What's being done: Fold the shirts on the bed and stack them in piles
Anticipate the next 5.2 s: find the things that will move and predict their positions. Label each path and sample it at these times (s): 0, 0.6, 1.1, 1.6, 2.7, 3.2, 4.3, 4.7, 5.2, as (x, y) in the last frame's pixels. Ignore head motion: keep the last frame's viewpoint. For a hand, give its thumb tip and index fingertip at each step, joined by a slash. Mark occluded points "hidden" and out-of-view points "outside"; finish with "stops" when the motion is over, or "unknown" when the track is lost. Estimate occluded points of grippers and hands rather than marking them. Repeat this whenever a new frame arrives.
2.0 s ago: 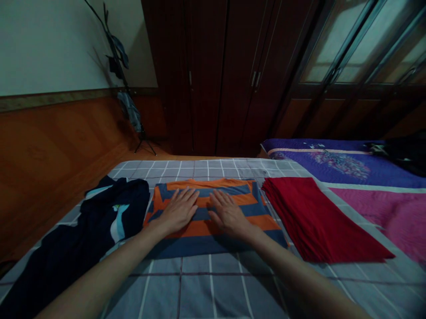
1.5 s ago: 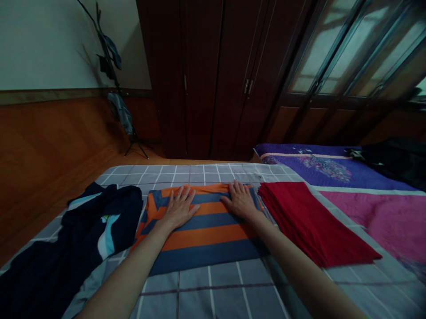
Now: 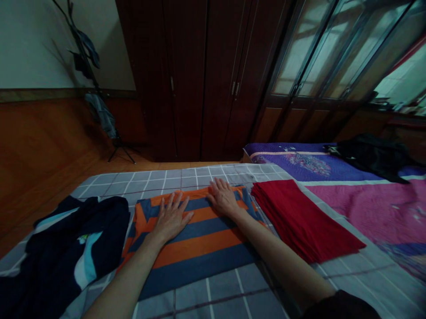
orange and blue striped shirt: (193, 232) (193, 232) (193, 232) (195, 232) (164, 235) (161, 238) (166, 234) stops
right hand: (211, 194)/(213, 183) (236, 220)/(240, 202) (253, 216)/(252, 205) (253, 220)/(260, 223) (134, 239)/(129, 227) (132, 250)/(123, 247) (168, 224)/(166, 207) (165, 213)/(166, 197) (142, 210)/(144, 197)

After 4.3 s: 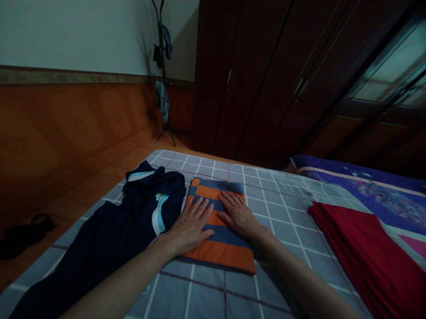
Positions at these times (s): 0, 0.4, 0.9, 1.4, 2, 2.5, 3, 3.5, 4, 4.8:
left hand: (213, 233)/(216, 208) (216, 239)/(215, 208) (217, 240)/(210, 206) (216, 240)/(209, 206) (224, 231)/(228, 211) (250, 211)/(253, 198) (252, 196)/(250, 182) (213, 186)/(210, 174) (199, 219)/(198, 200) (183, 232)/(174, 221)
right hand: (221, 212)/(218, 196) (216, 201)/(217, 187) (199, 192)/(199, 181) (209, 194)/(214, 178) (236, 314)/(227, 253) (243, 313)/(232, 251) (242, 314)/(230, 253) (238, 310)/(228, 254) (239, 312)/(227, 255) (257, 247)/(248, 238)

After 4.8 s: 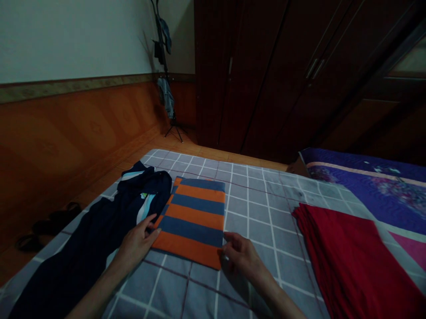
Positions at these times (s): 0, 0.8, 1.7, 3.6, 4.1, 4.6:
orange and blue striped shirt: (193, 218) (192, 215) (204, 227) (388, 277) (387, 280) (377, 279)
left hand: (159, 226)/(157, 216) (157, 232)/(153, 237) (164, 249)/(163, 238) (374, 296)/(351, 279) outside/(382, 303) (360, 299)/(353, 288)
right hand: (222, 244)/(220, 235) (206, 232)/(210, 234) (233, 245)/(230, 243) outside outside outside

